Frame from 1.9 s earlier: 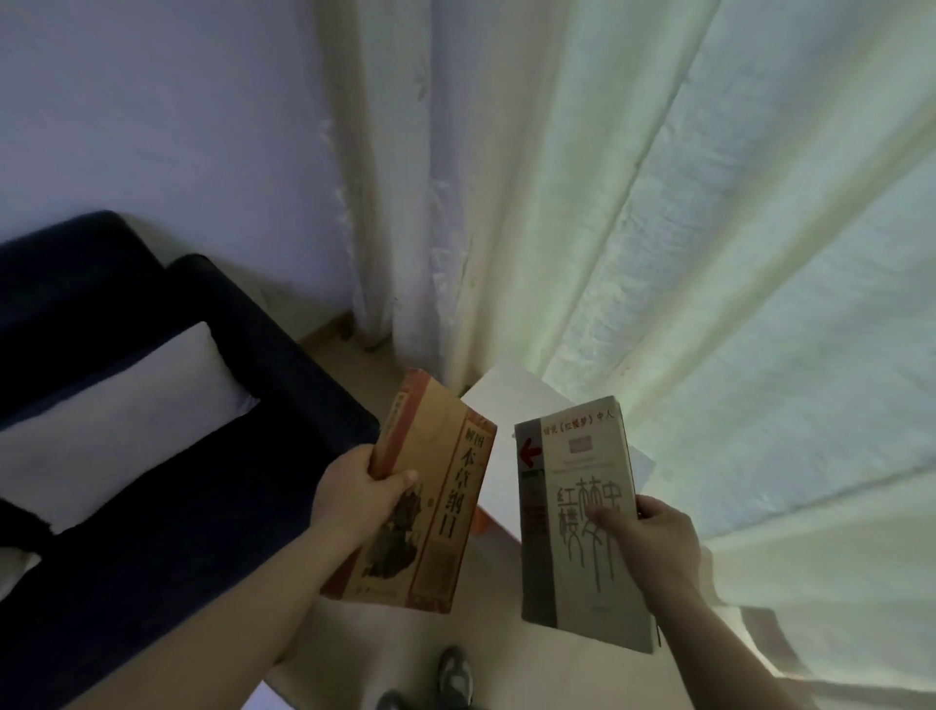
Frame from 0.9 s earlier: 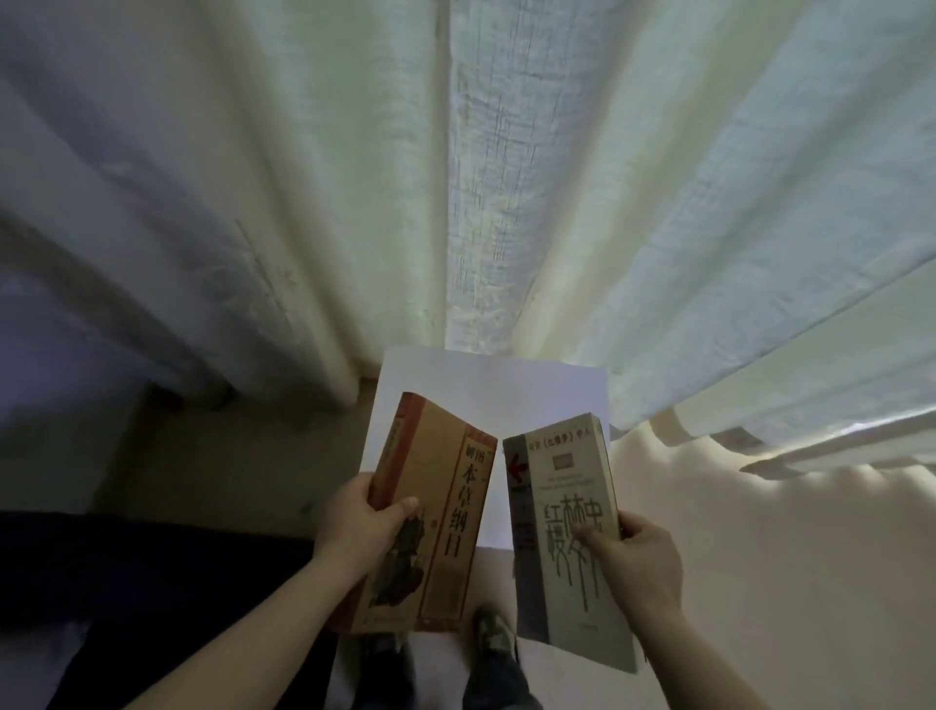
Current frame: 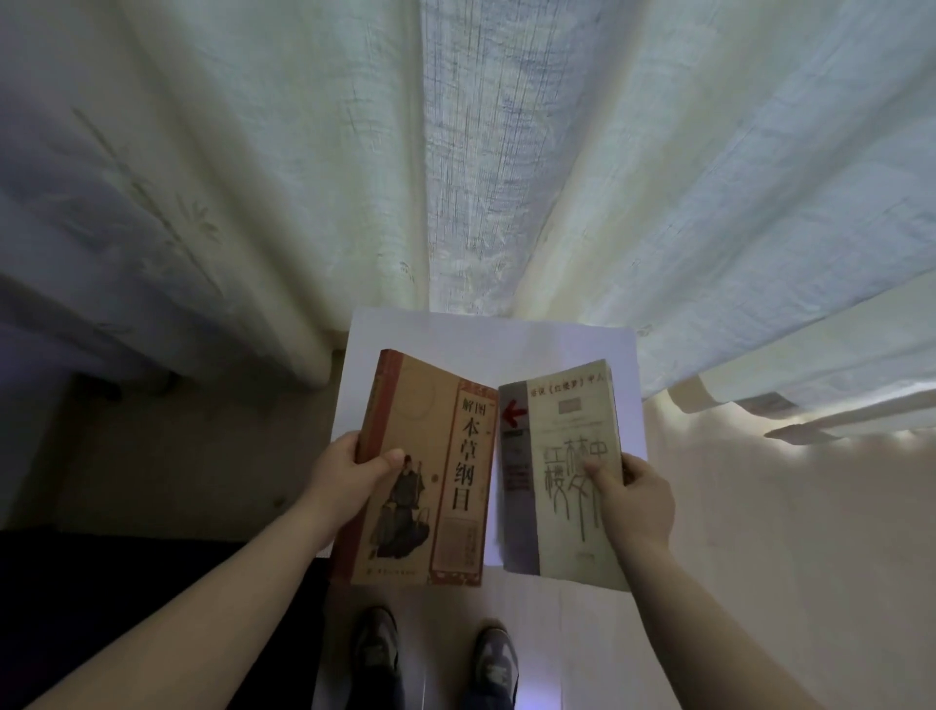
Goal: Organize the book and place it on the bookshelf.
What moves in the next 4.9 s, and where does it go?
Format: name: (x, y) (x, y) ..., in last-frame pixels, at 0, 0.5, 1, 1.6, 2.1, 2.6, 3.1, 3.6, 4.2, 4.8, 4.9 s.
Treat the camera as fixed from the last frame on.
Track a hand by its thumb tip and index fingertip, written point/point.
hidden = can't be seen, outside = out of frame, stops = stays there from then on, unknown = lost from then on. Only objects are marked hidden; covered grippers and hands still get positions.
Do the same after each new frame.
tan book with red spine: (418, 471) (430, 459) (419, 461) (419, 461) (419, 461) (419, 461) (420, 463) (412, 515) (406, 567) (415, 574) (430, 579)
cream and gray book with red arrow: (560, 476) (569, 474) (577, 490) stops
left hand: (403, 444)/(398, 439) (408, 447)/(374, 426) (476, 467)/(455, 416) (453, 590)/(450, 556) (428, 702)/(418, 656) (457, 583)/(449, 549) (483, 526)/(440, 483) (466, 583)/(437, 552) (455, 650)/(433, 602) (429, 662)/(435, 614) (427, 662)/(444, 637)
right hand: (591, 456)/(589, 465) (601, 466)/(613, 468) (560, 469)/(584, 442) (596, 634)/(611, 616) outside (517, 634)/(519, 634) (546, 608)/(548, 602) (535, 619)/(527, 617) (477, 591)/(449, 596) (455, 615)/(445, 596) (463, 618)/(451, 595)

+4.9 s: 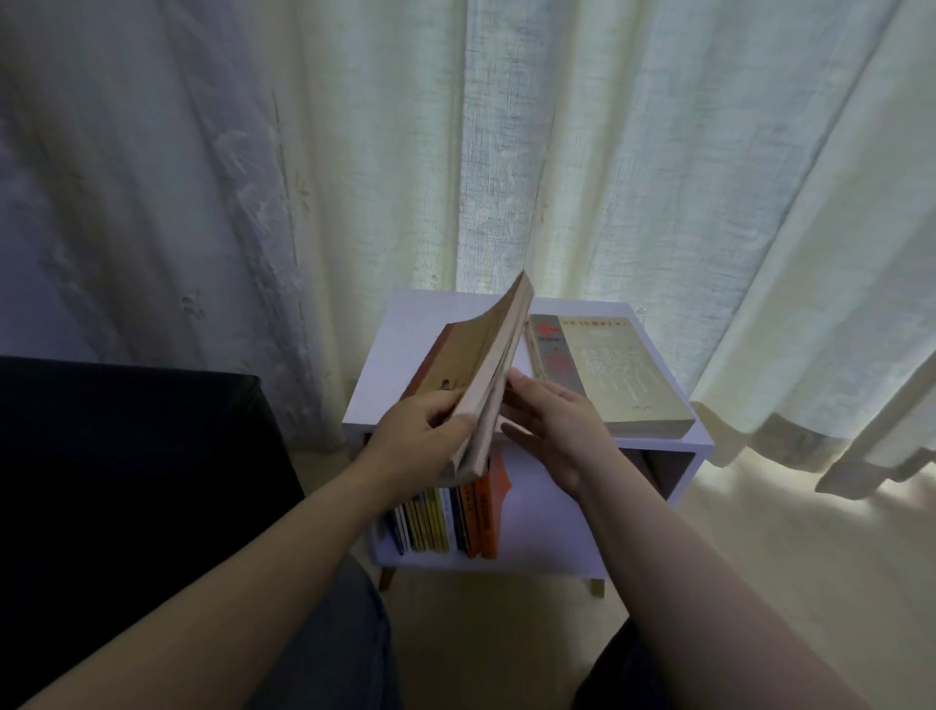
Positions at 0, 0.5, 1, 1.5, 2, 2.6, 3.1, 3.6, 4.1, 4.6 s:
tan book with red spine: (471, 373) (455, 366) (405, 391) (418, 395) (477, 390) (488, 394) (465, 377) (501, 395) (471, 376) (456, 353)
left hand: (474, 403)/(490, 388) (423, 391)/(444, 384) (334, 403)/(357, 377) (325, 395)/(358, 379) (413, 374)/(437, 369) (412, 368)/(440, 372) (405, 313)/(427, 333) (525, 433)/(522, 403) (469, 435)/(467, 374) (467, 455)/(468, 428)
right hand: (509, 372)/(494, 381) (465, 325)/(471, 356) (459, 369)/(445, 384) (487, 374)/(466, 388) (566, 364)/(535, 399) (585, 372)/(545, 396) (562, 337)/(520, 353) (583, 354)/(540, 396) (592, 382)/(566, 392) (555, 460)/(542, 469)

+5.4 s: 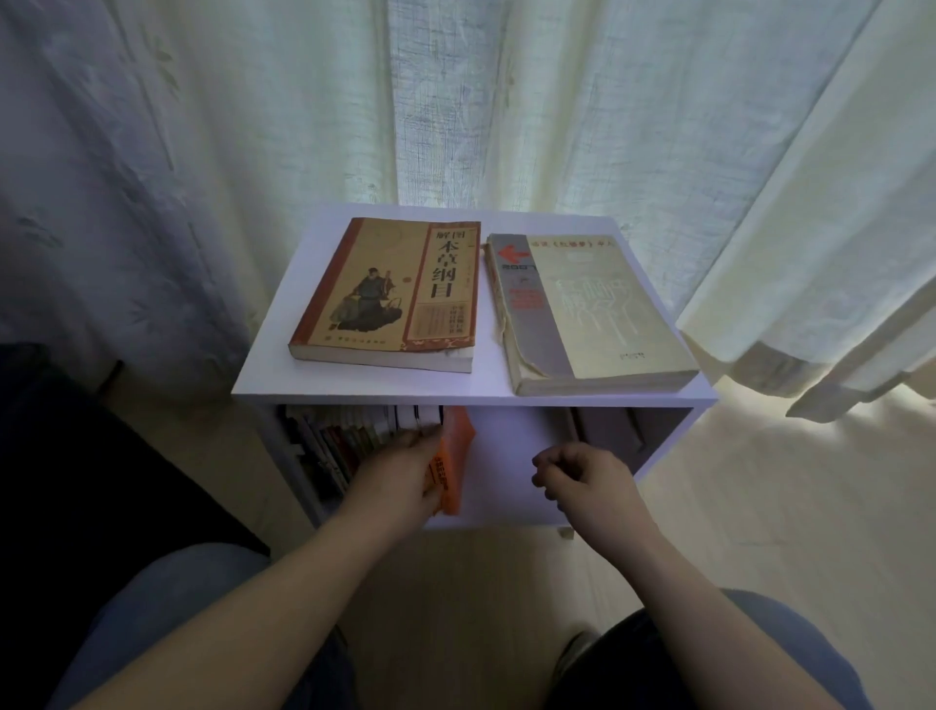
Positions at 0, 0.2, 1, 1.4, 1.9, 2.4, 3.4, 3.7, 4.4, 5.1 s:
orange book with white title: (453, 460) (453, 459) (455, 453) (455, 454) (496, 464) (485, 522) (578, 356) (611, 342) (553, 357) (471, 341)
left hand: (446, 478)/(445, 411) (455, 476)/(447, 407) (472, 447)/(459, 430) (461, 438)/(456, 425) (489, 489)/(479, 467) (496, 497)/(489, 488) (589, 16)/(543, 139) (515, 269)/(508, 272) (481, 315)/(502, 331) (342, 148)/(387, 239)
right hand: (548, 465)/(532, 469) (554, 467)/(539, 470) (571, 471)/(556, 473) (583, 472)/(568, 477) (589, 478)/(574, 486) (605, 500)/(594, 506) (878, 412)/(756, 464) (771, 292)/(756, 368) (597, 278)/(612, 328) (471, 267)/(464, 299)

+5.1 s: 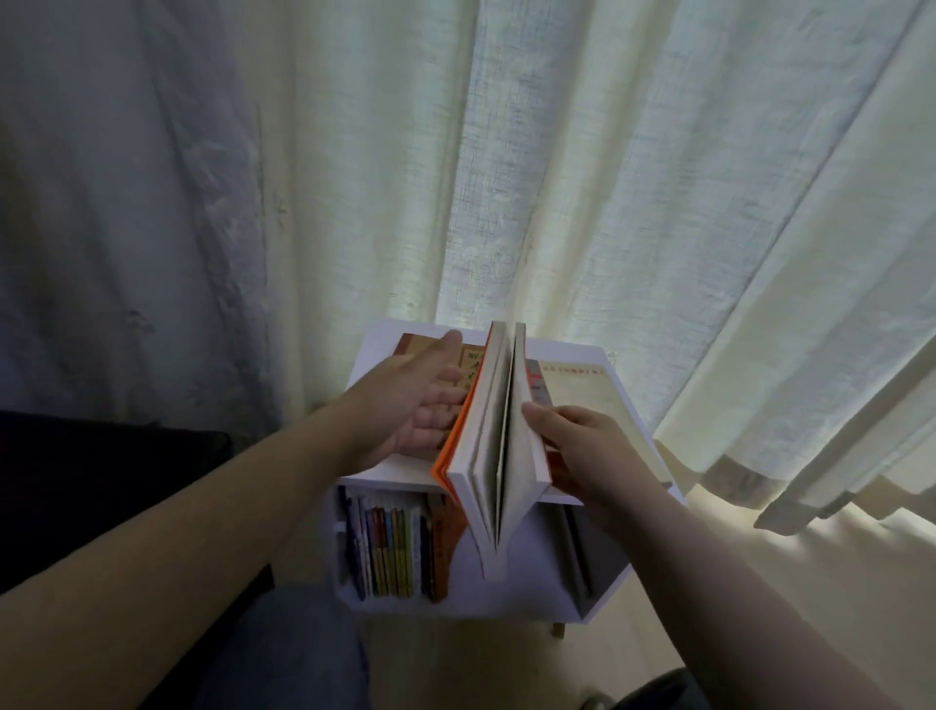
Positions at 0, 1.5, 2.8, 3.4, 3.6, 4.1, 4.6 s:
orange book with white title: (494, 444) (548, 467) (574, 483) (561, 467) (557, 469) (545, 499) (544, 574)
left hand: (461, 336)/(472, 382) (495, 407)/(507, 422) (592, 436)/(588, 458) (567, 462)/(566, 457) (526, 479)/(528, 471) (486, 492)/(466, 468) (508, 517)/(477, 488)
right hand: (524, 405)/(515, 423) (652, 464)/(626, 480) (677, 487)/(626, 512) (638, 497)/(603, 508) (612, 489)/(591, 505) (607, 552)/(587, 564) (610, 628)/(593, 617)

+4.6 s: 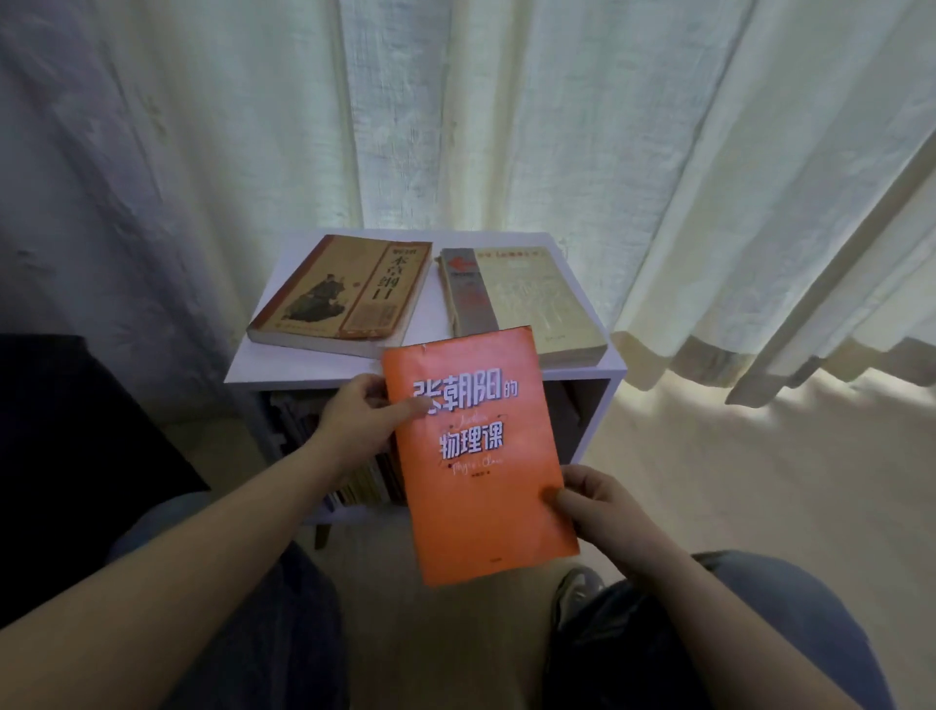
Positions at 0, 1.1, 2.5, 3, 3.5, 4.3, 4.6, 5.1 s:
orange book with white title: (477, 451) (440, 475) (420, 447) (424, 438) (418, 447) (422, 457) stops
left hand: (431, 398)/(403, 379) (420, 463)/(416, 470) (416, 437)/(409, 454) (415, 422)/(399, 442) (409, 403)/(393, 438) (391, 466)/(387, 486) (442, 422)/(434, 450) (565, 295)/(544, 301)
right hand: (546, 491)/(530, 485) (481, 507)/(510, 477) (431, 517)/(437, 505) unknown

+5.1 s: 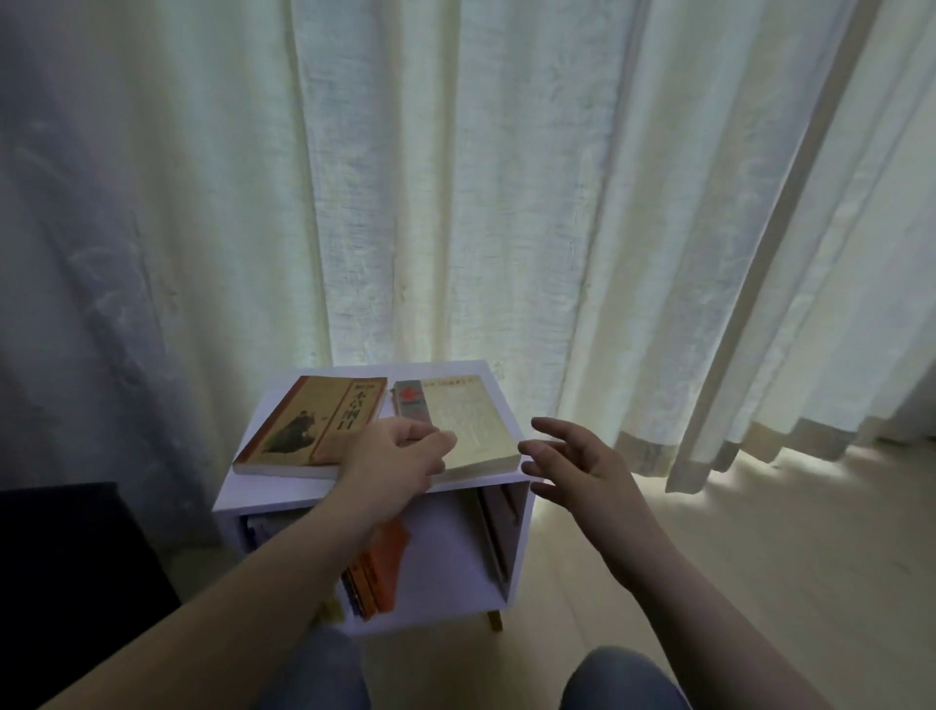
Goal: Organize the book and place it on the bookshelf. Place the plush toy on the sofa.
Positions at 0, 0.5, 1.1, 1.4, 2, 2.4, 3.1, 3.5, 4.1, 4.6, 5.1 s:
left hand: (453, 429)/(446, 431) (508, 333)/(503, 333) (685, 18)/(669, 46) outside outside outside outside outside outside outside outside
right hand: (531, 443)/(528, 418) (571, 335)/(567, 327) (810, 2)/(793, 11) outside outside outside outside outside outside outside outside

